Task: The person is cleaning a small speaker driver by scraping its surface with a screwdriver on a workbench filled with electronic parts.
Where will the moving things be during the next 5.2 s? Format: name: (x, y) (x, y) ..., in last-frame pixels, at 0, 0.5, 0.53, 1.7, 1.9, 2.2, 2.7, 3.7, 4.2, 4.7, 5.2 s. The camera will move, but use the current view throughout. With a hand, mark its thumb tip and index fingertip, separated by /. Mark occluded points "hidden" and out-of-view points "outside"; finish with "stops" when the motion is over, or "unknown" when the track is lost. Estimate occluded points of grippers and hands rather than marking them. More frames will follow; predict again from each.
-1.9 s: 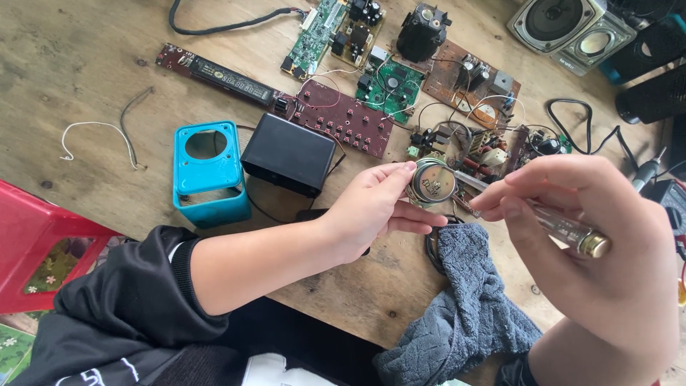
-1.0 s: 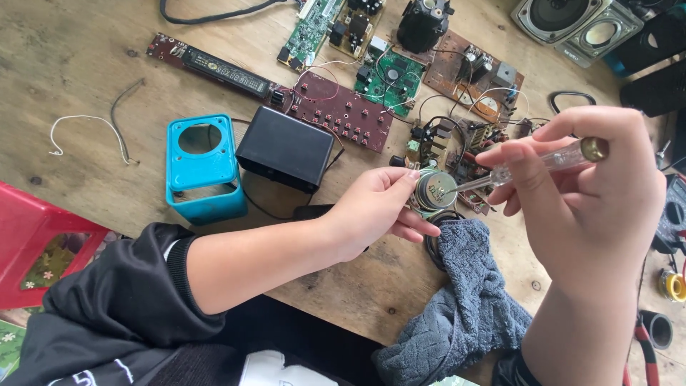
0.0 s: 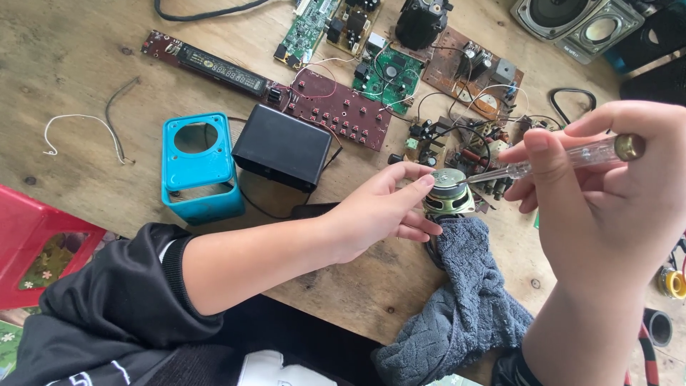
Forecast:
small round speaker driver: (448, 192) (447, 192) (447, 192) (454, 195) (458, 197) stops
clear-handled tester screwdriver: (549, 164) (547, 172) (549, 172) (558, 188) (564, 192) (557, 187) (552, 180) (554, 177) (552, 182) (575, 182) (557, 186)
left hand: (434, 180)/(438, 175) (451, 206)/(445, 182) (450, 206)/(445, 183) (449, 220)/(465, 177) (450, 217)/(467, 175) (441, 212)/(463, 178) (436, 208)/(449, 178) (438, 211)/(445, 169) (443, 212)/(456, 176) stops
right hand: (543, 127)/(582, 134) (541, 138)/(582, 146) (543, 139)/(583, 147) (537, 156)/(579, 165) (548, 159)/(595, 168) (533, 157)/(577, 166) (541, 149)/(585, 165) (534, 143)/(573, 155) (542, 149)/(581, 161) (576, 140)/(614, 153) (536, 155)/(578, 168)

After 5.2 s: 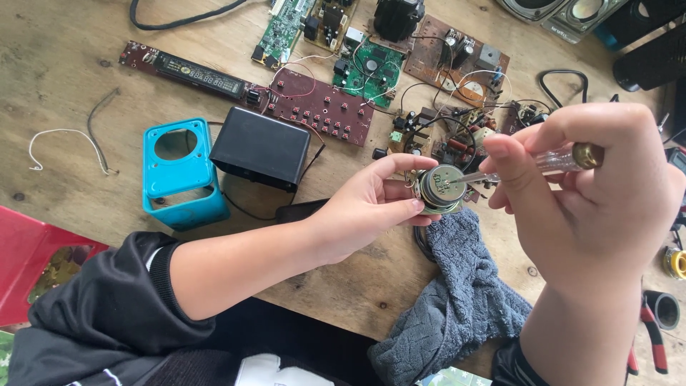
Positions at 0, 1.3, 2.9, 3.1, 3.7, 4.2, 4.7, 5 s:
small round speaker driver: (442, 188) (398, 195) (394, 162) (401, 161) (418, 165) (395, 165) (440, 159) (395, 156)
clear-handled tester screwdriver: (523, 168) (554, 168) hidden (488, 144) (548, 162) (450, 194) (460, 184) (441, 191)
left hand: (421, 204)/(436, 166) (406, 165)/(419, 161) (369, 128)/(405, 158) (371, 128)/(418, 160) (405, 151)/(401, 162) (388, 134)/(405, 159) (422, 145)/(445, 173) (384, 126)/(416, 176)
right hand: (500, 137)/(543, 148) (538, 133)/(577, 139) unknown

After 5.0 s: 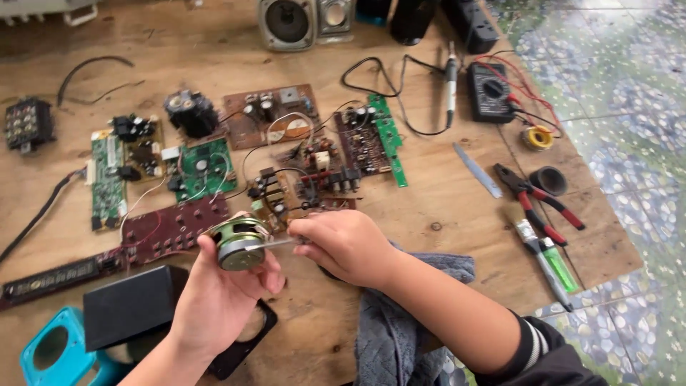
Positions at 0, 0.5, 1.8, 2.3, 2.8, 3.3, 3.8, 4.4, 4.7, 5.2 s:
small round speaker driver: (240, 243) (236, 234) (241, 236) (245, 236) (252, 241) stops
clear-handled tester screwdriver: (298, 241) (308, 234) (303, 246) (300, 243) (312, 222) (300, 248) (303, 245) (314, 237) (318, 236) (312, 236)
left hand: (211, 230)/(271, 244) (204, 221)/(247, 258) (212, 231)/(244, 223) (217, 235)/(245, 225) (221, 234)/(251, 224) (221, 231)/(247, 226) (224, 234)/(254, 226) (222, 237)/(249, 231) (225, 234)/(250, 226) (245, 246)/(256, 228)
right hand: (303, 250)/(298, 231) (309, 243)/(299, 226) (292, 251)/(299, 242) (300, 242)/(300, 245) (314, 224)/(308, 235) (311, 239)/(304, 223) (304, 241)/(313, 223) (317, 218)/(334, 222) (319, 217)/(332, 218) (308, 219)/(319, 222)

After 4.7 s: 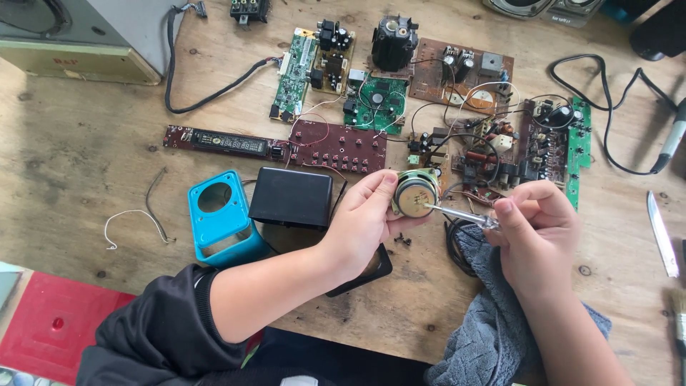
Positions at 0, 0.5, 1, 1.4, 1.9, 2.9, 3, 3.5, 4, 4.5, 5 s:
small round speaker driver: (416, 194) (422, 195) (424, 190) (431, 190) (415, 181) (415, 186) (415, 185) (412, 182) (421, 183) (417, 188) (416, 185)
clear-handled tester screwdriver: (485, 221) (478, 218) (489, 210) (531, 198) (505, 203) (525, 224) (489, 236) (468, 232) (487, 236) (493, 242) (471, 249)
left hand: (394, 176)/(416, 179) (426, 197)/(428, 184) (424, 186)/(427, 178) (422, 189)/(437, 180) (402, 172)/(421, 170) (406, 175)/(412, 176) (403, 174)/(410, 175) (400, 172)/(411, 172) (405, 174)/(417, 176) stops
right hand: (499, 203)/(509, 210) (486, 199)/(491, 208) (503, 206)/(482, 196) (569, 185)/(542, 190) (539, 201)/(514, 197) (546, 274)/(512, 242) (493, 274)/(470, 247) (481, 263)/(467, 240) (495, 270)/(484, 249) (468, 301)/(462, 260) (469, 289)/(464, 262)

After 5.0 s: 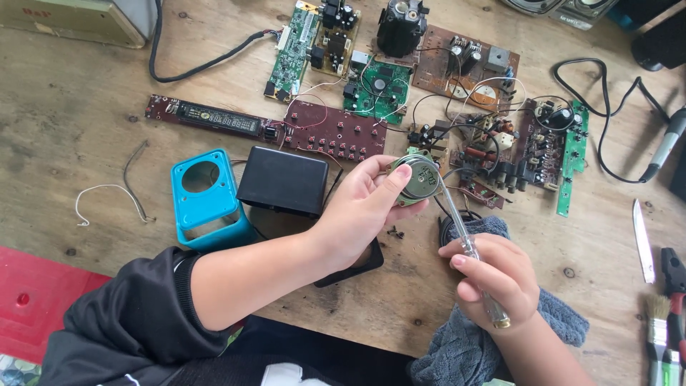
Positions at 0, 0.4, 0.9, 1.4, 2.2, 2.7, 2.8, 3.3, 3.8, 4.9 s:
small round speaker driver: (416, 178) (416, 177) (413, 177) (409, 173) (429, 192) (424, 183) (425, 184) (440, 187) (426, 188) (429, 202)
clear-handled tester screwdriver: (469, 248) (512, 243) (438, 253) (434, 254) (549, 226) (472, 282) (481, 273) (503, 262) (446, 249) (542, 239)
left hand: (405, 168)/(412, 168) (405, 173)/(411, 171) (404, 172)/(407, 165) (404, 172)/(406, 161) (421, 192)/(423, 178) (421, 189)/(422, 173) (423, 190)/(423, 175) (436, 198)/(433, 166) (417, 194)/(415, 178) (424, 219)/(427, 192)
right hand: (465, 288)/(460, 260) (496, 254)/(483, 251) (420, 278)/(413, 260) (427, 279)/(426, 257) (621, 246)/(587, 228) (472, 321)/(480, 292) (477, 307)/(484, 281) (495, 288)/(501, 261) (440, 279)/(442, 257) (564, 233)/(565, 233)

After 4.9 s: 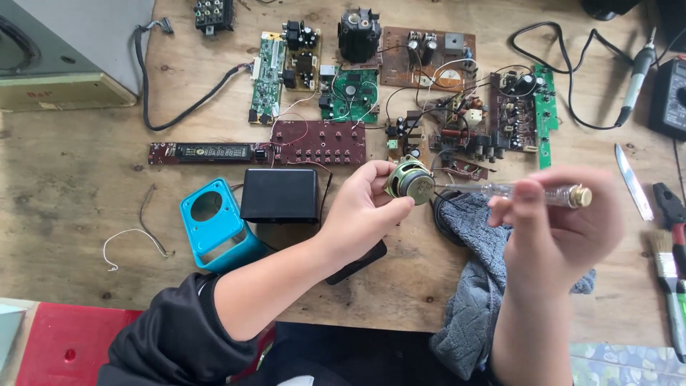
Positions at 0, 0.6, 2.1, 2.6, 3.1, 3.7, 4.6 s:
small round speaker driver: (412, 182) (405, 165) (423, 171) (426, 171) (444, 186) (437, 189) (428, 184)
clear-handled tester screwdriver: (509, 192) (519, 181) (535, 158) (504, 169) (502, 173) (506, 180) (526, 169)
left hand: (410, 199)/(409, 174) (402, 175)/(400, 146) (419, 176)/(414, 142) (429, 182)/(419, 146) (439, 203)/(435, 162) (436, 198)/(434, 166) (428, 187)/(425, 163)
right hand: (524, 182)/(529, 183) (522, 165)/(498, 175) (557, 157)/(524, 159) (537, 152)/(500, 160) (523, 143)/(498, 164) (525, 156)/(506, 175) (547, 140)/(527, 163)

